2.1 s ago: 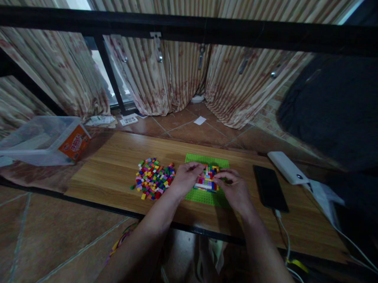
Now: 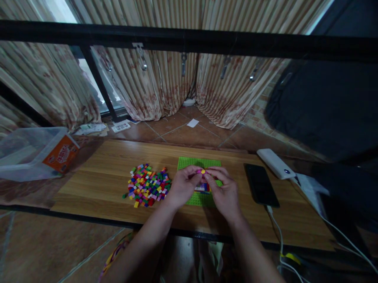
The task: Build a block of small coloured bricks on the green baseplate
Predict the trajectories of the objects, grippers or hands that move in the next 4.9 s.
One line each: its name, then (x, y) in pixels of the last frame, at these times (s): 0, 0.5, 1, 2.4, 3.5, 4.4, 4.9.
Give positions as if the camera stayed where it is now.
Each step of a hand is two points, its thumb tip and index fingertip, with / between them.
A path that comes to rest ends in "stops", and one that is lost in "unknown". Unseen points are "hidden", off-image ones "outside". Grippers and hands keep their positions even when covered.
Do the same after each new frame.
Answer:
small yellow brick: hidden hidden hidden hidden (203, 174) (213, 174) (210, 182)
small magenta brick: (200, 171) (200, 172) (193, 169) (191, 170) (199, 173) (201, 174) (192, 170)
left hand: (207, 175)/(205, 174) (206, 174)/(206, 178) (195, 169)/(195, 170) (195, 170)/(196, 173) (201, 177)/(206, 175) (204, 176)/(206, 178) (195, 171)/(195, 171)
right hand: (207, 175)/(203, 173) (208, 176)/(202, 175) (212, 180)/(210, 181) (207, 176)/(211, 186) (207, 176)/(202, 173) (215, 174)/(212, 175) (210, 179)/(210, 182)

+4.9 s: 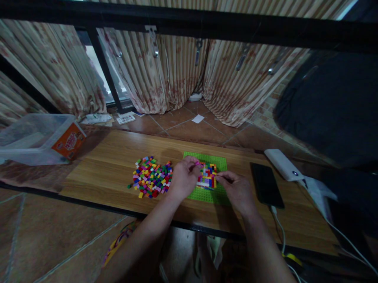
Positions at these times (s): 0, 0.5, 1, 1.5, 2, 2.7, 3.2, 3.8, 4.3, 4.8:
small magenta brick: (198, 164) (198, 165) (196, 165) (196, 165) (199, 167) (217, 171) (215, 178) (215, 178) hidden hidden
left hand: (201, 166)/(200, 166) (200, 166)/(201, 165) (200, 166)/(199, 166) (200, 167)/(199, 167) (201, 168)/(202, 167) (208, 172)/(209, 169) (201, 172)/(204, 169) (209, 174)/(206, 166) (211, 175)/(206, 166) (209, 172)/(205, 165)

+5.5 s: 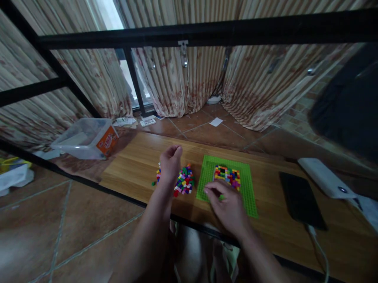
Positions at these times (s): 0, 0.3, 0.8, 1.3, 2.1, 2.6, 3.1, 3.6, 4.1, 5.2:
small green brick: hidden hidden (193, 182) (197, 176) (219, 175) (245, 178) (231, 182) (231, 182) (232, 182) (228, 181)
left hand: (183, 148)/(184, 149) (178, 149)/(178, 149) (179, 151)/(180, 151) (198, 168)/(194, 179) (214, 168)/(210, 178) (214, 177)/(216, 179) (217, 177)/(218, 179) (216, 177)/(219, 180) (216, 176)/(220, 179) (223, 186)/(229, 188)
right hand: (208, 190)/(205, 193) (198, 190)/(194, 188) (196, 184)/(192, 182) (200, 177)/(197, 177) (220, 177)/(219, 174) (248, 180)/(246, 177) (232, 184)/(230, 182) (231, 183)/(232, 181) (233, 183)/(234, 182) (232, 185)/(229, 182)

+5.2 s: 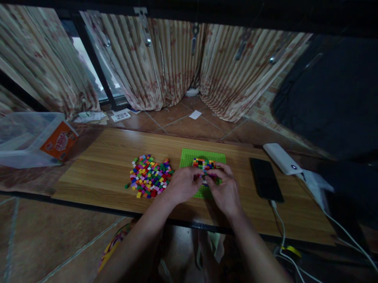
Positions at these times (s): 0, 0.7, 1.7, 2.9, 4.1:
left hand: (200, 179)/(206, 180) (198, 175)/(204, 174) (206, 176)/(208, 175) (207, 176)/(207, 177) (198, 175)/(203, 175)
right hand: (208, 176)/(206, 174) (217, 170)/(219, 169) (219, 170)/(216, 167) (219, 173)/(213, 171) (209, 176)/(203, 172)

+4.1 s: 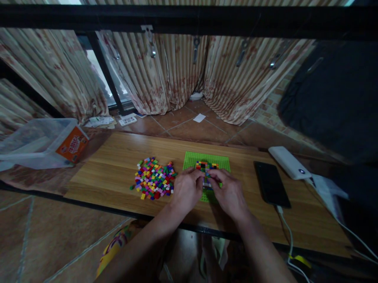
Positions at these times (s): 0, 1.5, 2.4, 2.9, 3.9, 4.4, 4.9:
small pink brick: hidden hidden hidden (183, 165) (195, 167) (198, 171) (200, 172)
left hand: (201, 178)/(206, 178) (205, 182)/(207, 181) (166, 168)/(167, 168) (182, 166)/(186, 168) (197, 168)/(198, 175) (199, 172)/(201, 178) (201, 173)/(202, 179)
right hand: (212, 179)/(205, 175) (217, 181)/(207, 178) (216, 175)/(210, 172) (214, 174)/(210, 170) (217, 175)/(214, 174) (209, 177)/(207, 178) (206, 180)/(203, 179)

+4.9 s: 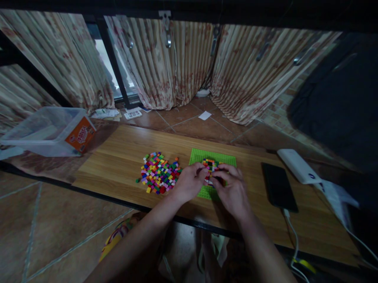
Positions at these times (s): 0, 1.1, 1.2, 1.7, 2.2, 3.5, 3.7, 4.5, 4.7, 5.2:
left hand: (209, 170)/(209, 176) (210, 171)/(210, 178) (210, 171)/(210, 178) (206, 171)/(211, 172) (209, 175)/(214, 175) (203, 179)/(214, 177) (202, 180)/(214, 178) (198, 173)/(204, 167) (202, 175)/(205, 172) (209, 176)/(212, 177)
right hand: (213, 178)/(210, 177) (216, 170)/(219, 167) (216, 170)/(219, 167) (217, 171)/(216, 171) (215, 172)/(210, 170) (214, 174)/(212, 174) (215, 175)/(211, 174) (216, 176)/(210, 173) (214, 175)/(210, 170) (212, 175)/(208, 173)

